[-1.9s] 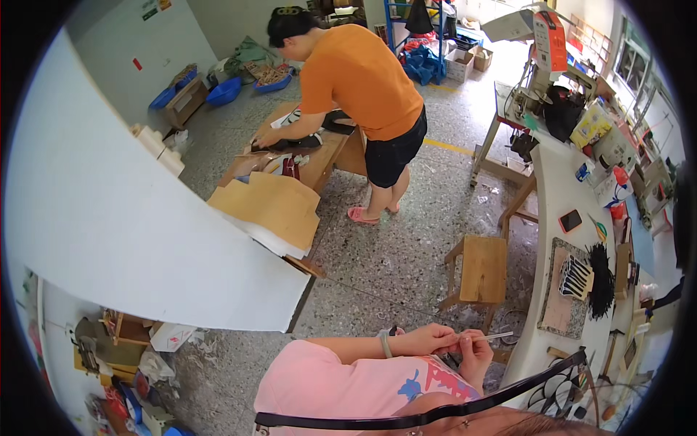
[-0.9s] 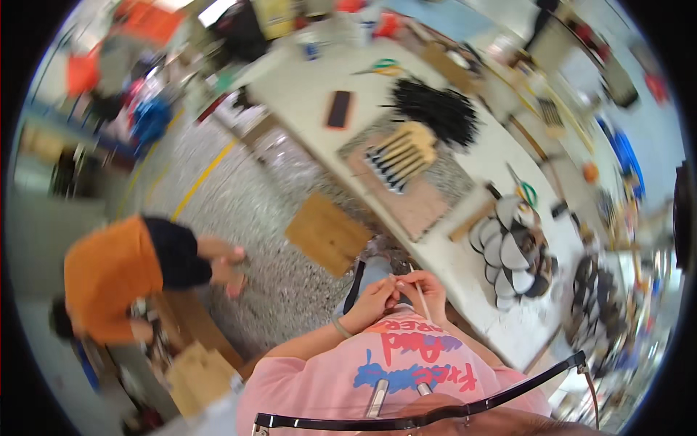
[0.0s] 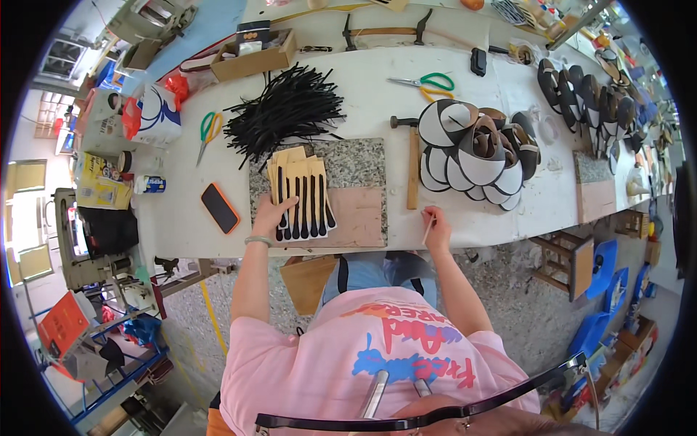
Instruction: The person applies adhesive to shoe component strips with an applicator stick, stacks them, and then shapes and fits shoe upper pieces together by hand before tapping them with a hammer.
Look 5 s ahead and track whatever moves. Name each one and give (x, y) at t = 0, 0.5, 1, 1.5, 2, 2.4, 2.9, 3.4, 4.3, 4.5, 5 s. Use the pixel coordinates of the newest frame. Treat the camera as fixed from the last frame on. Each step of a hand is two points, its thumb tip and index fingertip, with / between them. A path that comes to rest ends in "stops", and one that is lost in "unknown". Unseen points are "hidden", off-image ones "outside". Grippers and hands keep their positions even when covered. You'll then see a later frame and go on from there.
thick stack of tan shoe pieces with black strips: (302, 196) (306, 183) (306, 190) (304, 179) (301, 208) (299, 205) stops
thin applicator stick: (428, 229) (443, 238) (364, 242) (349, 188) (351, 203) (352, 215) (354, 231) (355, 227) (356, 202) (359, 205) (329, 250)
left hand: (295, 201)/(282, 195) (297, 190)/(288, 179) (289, 201)/(299, 158) (283, 187)/(321, 184) (304, 233)/(310, 196) (310, 244)/(325, 203) stops
right hand: (425, 214)/(428, 211) (442, 214)/(441, 206) (361, 221)/(367, 209) (339, 172)/(342, 163) (324, 166)/(325, 156) (355, 218)/(360, 217) (329, 221)/(335, 222) (329, 221)/(334, 224) (329, 199)/(335, 200) (331, 200)/(337, 203) (311, 234)/(316, 237)

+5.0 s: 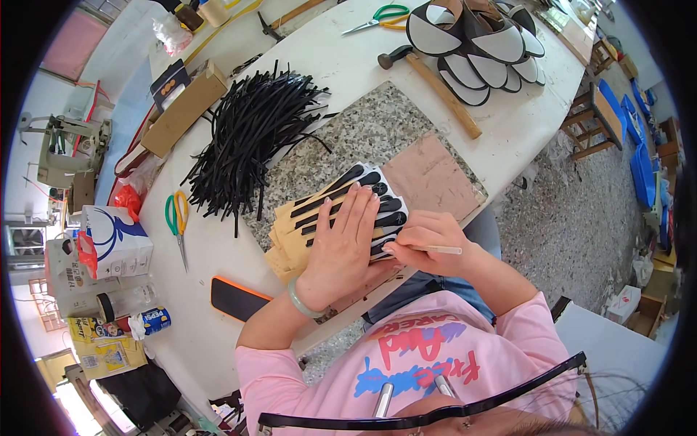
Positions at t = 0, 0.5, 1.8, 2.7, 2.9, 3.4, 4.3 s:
thick stack of tan shoe pieces with black strips: (338, 221) (340, 222) (339, 219) (341, 218) (342, 219) (343, 218) (340, 237)
thin applicator stick: (433, 249) (474, 221) (433, 245) (452, 214) (444, 190) (426, 182) (420, 137)
left hand: (395, 263)/(374, 200) (394, 263)/(372, 197) (379, 243)/(336, 186) (377, 242)/(337, 187) (376, 245)/(338, 189) (375, 245)/(338, 190) (339, 245)/(316, 194)
right hand: (392, 248)/(403, 244) (416, 227)/(425, 225) (402, 253)/(408, 251) (403, 218)/(411, 219) (402, 192)/(409, 194) (389, 197)/(395, 195) (410, 288)/(411, 288)

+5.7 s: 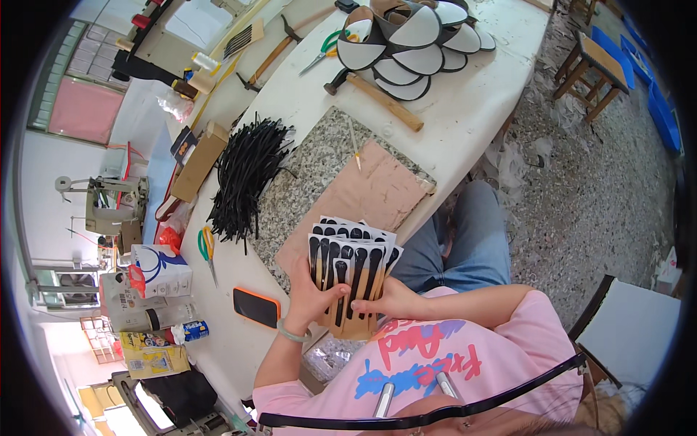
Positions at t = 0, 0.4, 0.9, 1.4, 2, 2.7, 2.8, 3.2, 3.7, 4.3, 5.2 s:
thick stack of tan shoe pieces with black strips: (348, 275) (326, 253) (305, 231) (310, 274) (305, 191) (252, 165) (252, 146) (307, 66) (339, 96) (326, 148) (370, 160)
left hand: (351, 290)/(316, 253) (352, 297)/(301, 232) (331, 279)/(301, 227) (280, 268)/(297, 235) (274, 180)/(306, 131) (255, 153)/(249, 131) (253, 138)/(247, 113) (292, 86)/(281, 53) (322, 120)/(311, 84) (320, 166)/(309, 134) (347, 216)/(313, 154)
right hand: (352, 306)/(348, 285) (353, 292)/(335, 244) (350, 277)/(319, 233) (393, 171)/(388, 170) (404, 141)/(387, 136) outside outside outside (281, 62)/(281, 64) (283, 96)/(284, 98) (303, 18)/(304, 17)

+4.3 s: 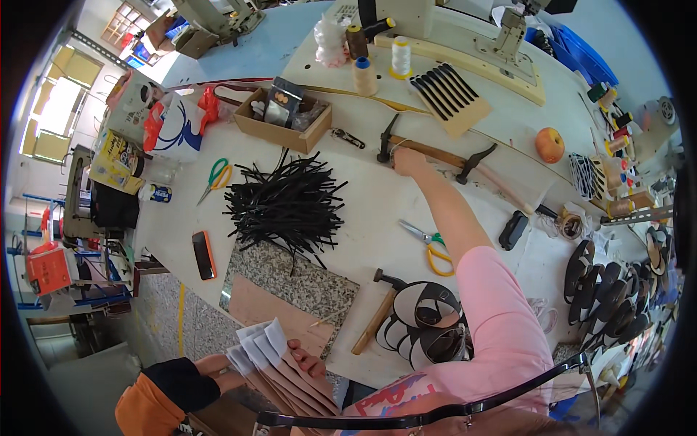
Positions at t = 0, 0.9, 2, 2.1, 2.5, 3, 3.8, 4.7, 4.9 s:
thick stack of tan shoe pieces with black strips: (278, 368) (264, 409) outside outside outside outside outside (654, 329) (639, 322)
rubber band: (399, 145) hidden hidden outside outside outside hidden (662, 317) (641, 306)
left hand: (274, 357)/(290, 344) (250, 392)/(265, 376) outside outside outside outside (367, 433)/(368, 416) (527, 358)/(526, 347) (534, 327)/(529, 315)
right hand: (397, 166)/(398, 164) (503, 159)/(506, 156) (358, 425)/(325, 413) outside/(269, 419) outside outside outside/(382, 430) (650, 334)/(649, 322) (630, 331)/(632, 314)

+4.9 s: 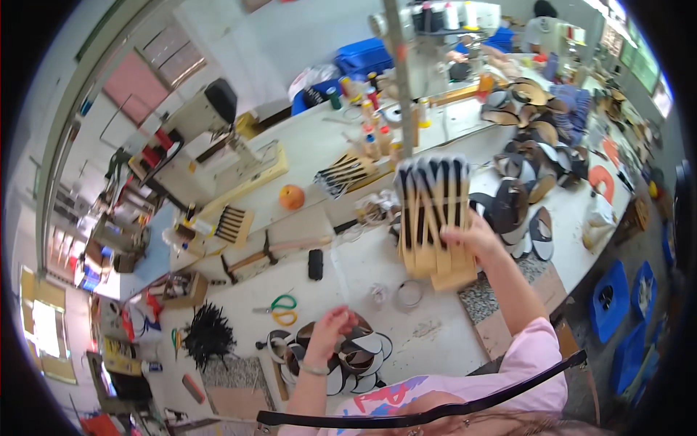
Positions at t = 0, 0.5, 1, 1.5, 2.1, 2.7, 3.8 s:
thick stack of tan shoe pieces with black strips: (433, 218) (361, 234) (318, 136) (304, 132) (304, 132) (304, 132) hidden
rubber band: (433, 202) (361, 220) hidden hidden hidden hidden hidden
bundle of tan shoe pieces with black strips: (345, 174) (345, 174) (345, 174) (340, 172) (320, 139) (308, 140) (308, 140)
thin stack of tan shoe pieces with black strips: (234, 225) (234, 225) (234, 225) (234, 225) (234, 225) (236, 227) (226, 425)
left hand: (344, 315)/(347, 309) (317, 231)/(318, 231) (311, 299)/(312, 293) (313, 319)/(317, 314) (294, 347)/(299, 342) (298, 381)/(301, 373) (238, 433)/(232, 425)
right hand: (442, 233)/(440, 216) (369, 241)/(368, 234) (323, 159)/(339, 141) (346, 185)/(336, 170) (333, 152)/(333, 142) (256, 249)/(243, 237) (262, 386)/(260, 382)

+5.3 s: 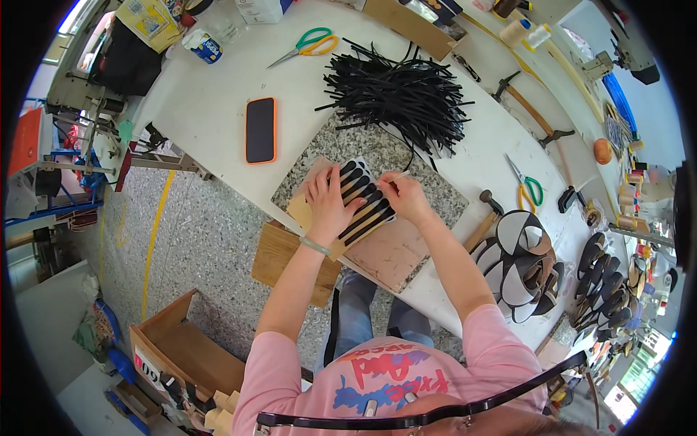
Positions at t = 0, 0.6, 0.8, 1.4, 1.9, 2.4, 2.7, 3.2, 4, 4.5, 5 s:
thin applicator stick: (399, 175) (399, 168) (397, 173) (399, 196) (403, 198) (397, 226) (415, 218) hidden hidden hidden (598, 166)
thin stack of tan shoe pieces with black strips: (346, 207) (342, 216) (343, 216) (342, 216) (343, 216) (340, 216) (343, 213) (356, 208) (575, 232) (633, 148) (635, 137)
left hand: (360, 201)/(338, 167) (343, 214)/(336, 201) (343, 214)/(338, 198) (343, 213)/(336, 197) (344, 211)/(337, 196) (345, 213)/(335, 198) (344, 212)/(336, 198) (355, 193)/(346, 177) (573, 213)/(566, 196) (385, 186)/(367, 177) (402, 186)/(386, 176)
right hand: (381, 187)/(384, 183) (374, 180)/(378, 177) (374, 179)/(378, 178) (385, 193)/(387, 192) (390, 191)/(391, 191) (373, 231)/(378, 228) (391, 221)/(393, 220) (410, 263)/(407, 252) (577, 255)/(585, 236) (636, 156)/(636, 151) (590, 166)/(587, 165)

